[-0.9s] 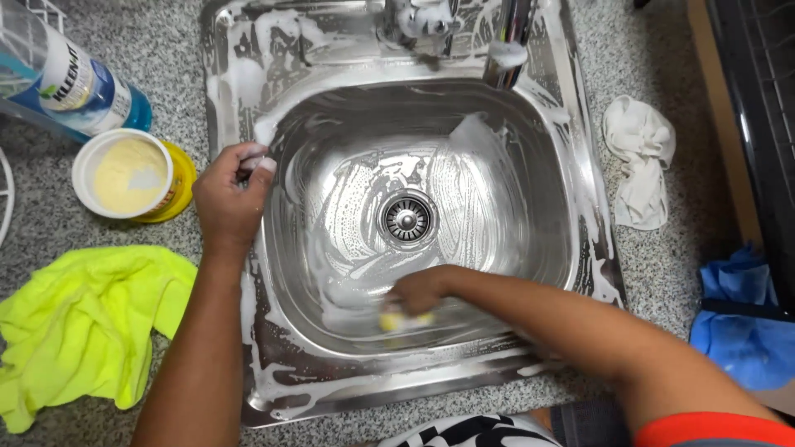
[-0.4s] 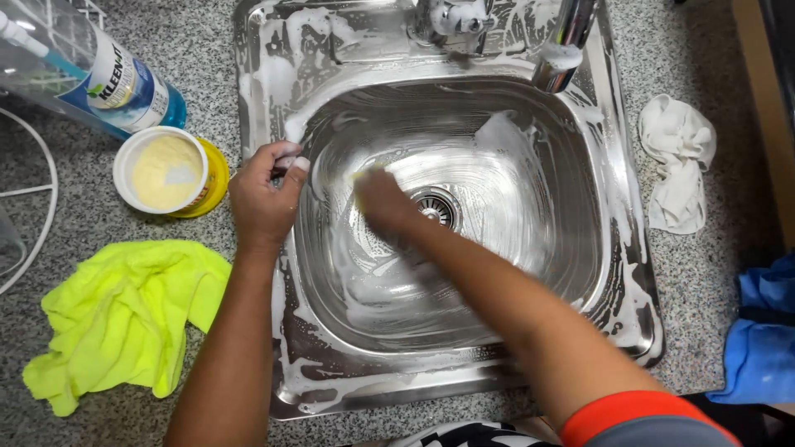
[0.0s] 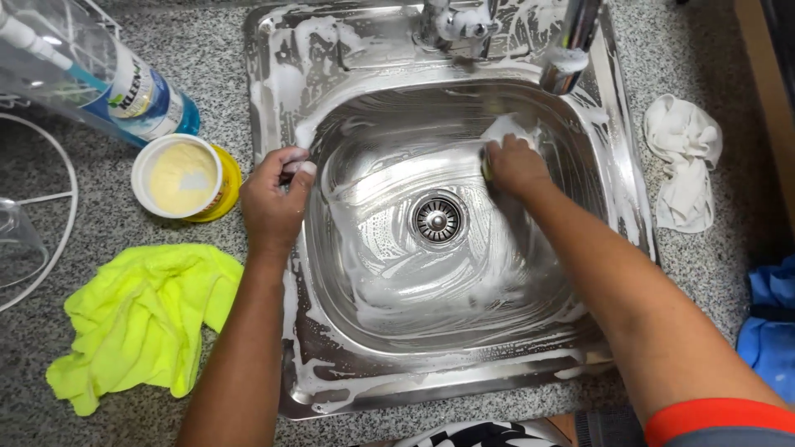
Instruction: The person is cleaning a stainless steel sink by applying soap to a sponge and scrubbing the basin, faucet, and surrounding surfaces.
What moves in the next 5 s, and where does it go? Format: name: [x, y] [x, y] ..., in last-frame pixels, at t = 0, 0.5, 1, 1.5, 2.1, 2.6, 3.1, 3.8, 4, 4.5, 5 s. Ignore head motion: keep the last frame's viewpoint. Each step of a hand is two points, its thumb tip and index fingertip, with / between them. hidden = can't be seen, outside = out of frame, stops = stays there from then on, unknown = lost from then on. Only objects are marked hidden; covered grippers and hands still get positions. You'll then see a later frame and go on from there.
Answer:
yellow soapy sponge: [489, 164] [409, 167] [375, 99] [494, 66] [492, 43] [486, 55] [567, 92] [345, 128] [432, 113] [421, 111] [486, 97]
right hand: [489, 169]/[489, 157] [408, 184]/[405, 169] [367, 130]/[370, 110] [495, 90]/[498, 92] [517, 57]/[514, 64] [517, 74]/[513, 68] [560, 110]/[555, 113] [344, 161]/[343, 150] [434, 150]/[427, 143] [411, 145]/[405, 132] [483, 141]/[478, 135]

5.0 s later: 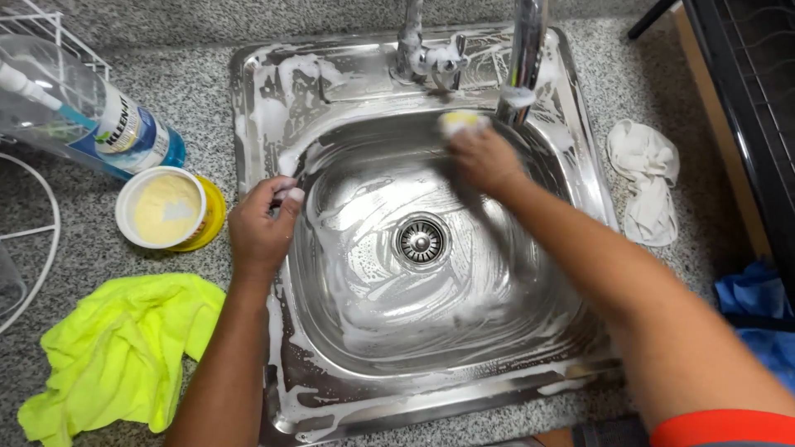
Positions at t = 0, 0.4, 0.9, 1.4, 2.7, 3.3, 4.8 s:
yellow soapy sponge: [462, 124] [539, 285] [421, 136] [364, 86] [451, 102] [540, 68] [462, 68]
left hand: [297, 189]/[291, 181] [291, 191]/[289, 182] [275, 182]/[280, 175] [282, 188]/[286, 179] [284, 192]/[288, 182] [279, 187]/[280, 178] [302, 206]/[298, 194]
right hand: [462, 165]/[456, 159] [549, 291]/[555, 298] [412, 154]/[408, 144] [360, 85]/[360, 78] [453, 127]/[458, 119] [520, 101]/[527, 95] [466, 86]/[465, 51]

